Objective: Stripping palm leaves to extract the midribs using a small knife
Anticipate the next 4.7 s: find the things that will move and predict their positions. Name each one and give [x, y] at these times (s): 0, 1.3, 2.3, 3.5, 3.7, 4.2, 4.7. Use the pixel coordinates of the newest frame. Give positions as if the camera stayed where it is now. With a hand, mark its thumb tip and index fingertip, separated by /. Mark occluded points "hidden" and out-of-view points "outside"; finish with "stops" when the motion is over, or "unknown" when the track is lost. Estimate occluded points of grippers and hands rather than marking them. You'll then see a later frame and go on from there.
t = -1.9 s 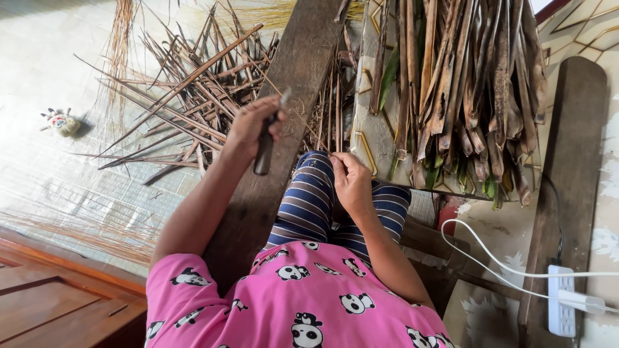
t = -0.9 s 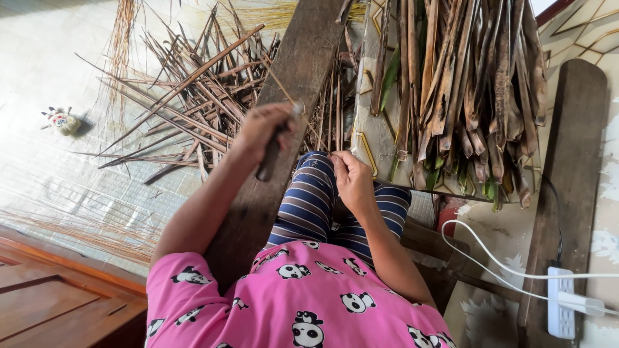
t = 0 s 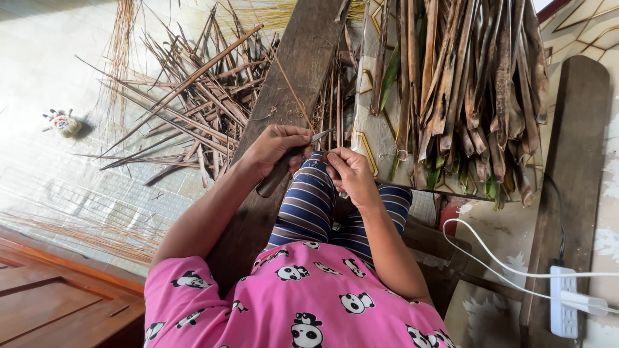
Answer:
small knife with dark wooden handle: [291, 160] [264, 135] [251, 120] [245, 115] [262, 127] [290, 151] [297, 155]
thin tan palm midrib: [297, 100] [293, 121] [293, 119] [315, 96] [366, 83] [446, 129] [396, 168]
left hand: [306, 139]/[313, 134] [270, 104]/[273, 101] [247, 87]/[252, 79] [234, 87]/[237, 77] [256, 95]/[259, 86] [298, 126]/[307, 120] [305, 127]/[312, 123]
right hand: [330, 154]/[322, 158] [336, 169]/[330, 175] [343, 169]/[337, 174] [356, 160]/[351, 158] [369, 146]/[364, 145] [370, 128]/[375, 124] [334, 136]/[337, 132]

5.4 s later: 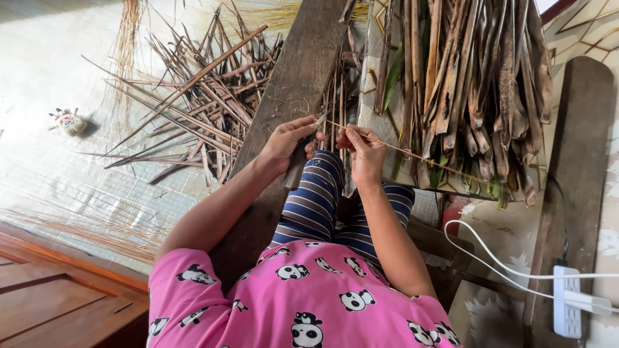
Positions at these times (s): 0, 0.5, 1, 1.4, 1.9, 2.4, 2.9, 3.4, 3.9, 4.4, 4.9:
small knife with dark wooden handle: [304, 151] [304, 148] [293, 135] [269, 118] [270, 114] [231, 105] [304, 146] [270, 122] [255, 121] [312, 152] [271, 119]
left hand: [311, 125]/[316, 116] [317, 122]/[323, 114] [300, 110]/[305, 102] [272, 90]/[274, 79] [273, 88]/[275, 80] [231, 74]/[233, 64] [317, 120]/[321, 113] [274, 94]/[276, 89] [255, 84]/[261, 95] [324, 126]/[329, 117] [274, 91]/[276, 83]

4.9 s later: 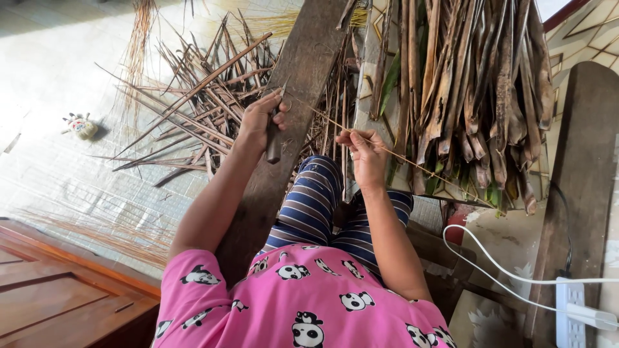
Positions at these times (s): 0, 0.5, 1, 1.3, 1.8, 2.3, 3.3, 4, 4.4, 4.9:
small knife with dark wooden handle: [275, 124] [290, 140] [310, 153] [288, 134] [280, 121] [270, 119] [294, 136] [296, 145] [305, 149] [257, 116]
left hand: [277, 96]/[279, 88] [295, 109]/[302, 116] [323, 126]/[327, 119] [291, 105]/[294, 97] [278, 95]/[279, 86] [266, 89]/[270, 80] [296, 107]/[302, 100] [303, 114]/[308, 114] [312, 121]/[316, 113] [248, 90]/[248, 82]

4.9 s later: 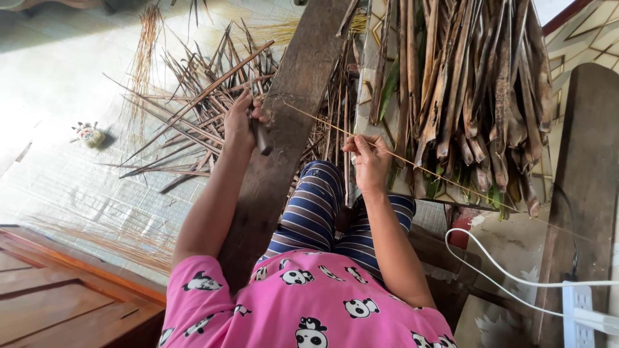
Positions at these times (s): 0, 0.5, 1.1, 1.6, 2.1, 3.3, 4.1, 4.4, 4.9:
small knife with dark wooden handle: [256, 121] [315, 163] [284, 132] [301, 156] [279, 133] [199, 71] [201, 64] [275, 93] [272, 102]
thin tan palm midrib: [412, 163] [408, 162] [406, 164] [407, 166] [407, 169] [408, 161] [411, 160] [414, 156] [429, 145]
left hand: [246, 95]/[247, 88] [324, 137]/[329, 129] [281, 106]/[282, 97] [307, 126]/[313, 126] [281, 106]/[286, 100] [247, 98]/[228, 85] [261, 55]/[222, 71] [292, 100]/[304, 95] [298, 106]/[300, 108]
right hand: [356, 135]/[359, 138] [353, 135]/[355, 139] [352, 138]/[353, 140] [350, 138]/[354, 139] [350, 141]/[352, 141] [346, 143]/[346, 142] [347, 141]/[348, 140] [347, 133]/[349, 132] [363, 124]/[361, 121]

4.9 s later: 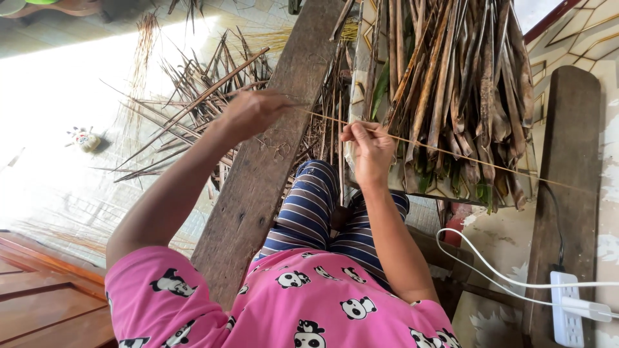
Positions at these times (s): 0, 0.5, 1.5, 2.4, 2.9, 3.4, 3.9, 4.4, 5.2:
small knife with dark wooden handle: [263, 104] [74, 154] [159, 274] [165, 255] [187, 166] [248, 176] [250, 173] stops
left hand: [289, 108]/[291, 110] [74, 136]/[86, 145] [161, 264]/[154, 270] [174, 233]/[170, 241] [165, 133]/[179, 130] [243, 153]/[256, 150] [246, 150]/[260, 149] [246, 152]/[261, 150] [251, 153]/[265, 151]
right hand: [353, 124]/[352, 122] [397, 114]/[397, 111] [225, 183]/[221, 146] [296, 83]/[326, 74] [229, 159]/[234, 125] [273, 90]/[293, 70] [322, 99]/[320, 94] [339, 107]/[344, 84] [392, 136]/[396, 131]

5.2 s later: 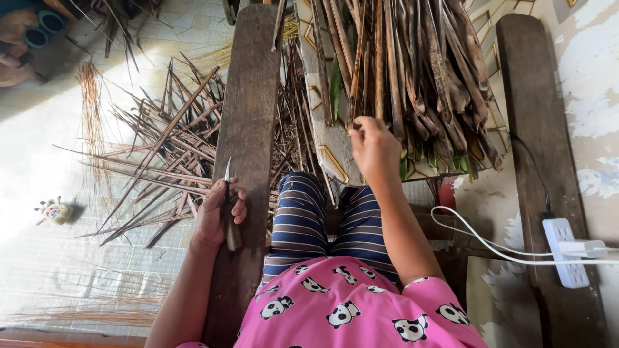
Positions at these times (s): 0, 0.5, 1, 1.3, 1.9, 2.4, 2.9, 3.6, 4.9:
dried orange-brown palm leaf: [359, 63] [358, 60] [358, 55] [358, 55] [364, 53] [437, 50] [424, 61] hidden hidden
right hand: [353, 129]/[355, 122] [345, 134]/[353, 124] [341, 130]/[352, 116] [339, 132]/[350, 111] [354, 119]/[356, 106] [449, 95]/[455, 88] [421, 120]/[423, 114] [412, 145]/[417, 150] [403, 145]/[392, 147]

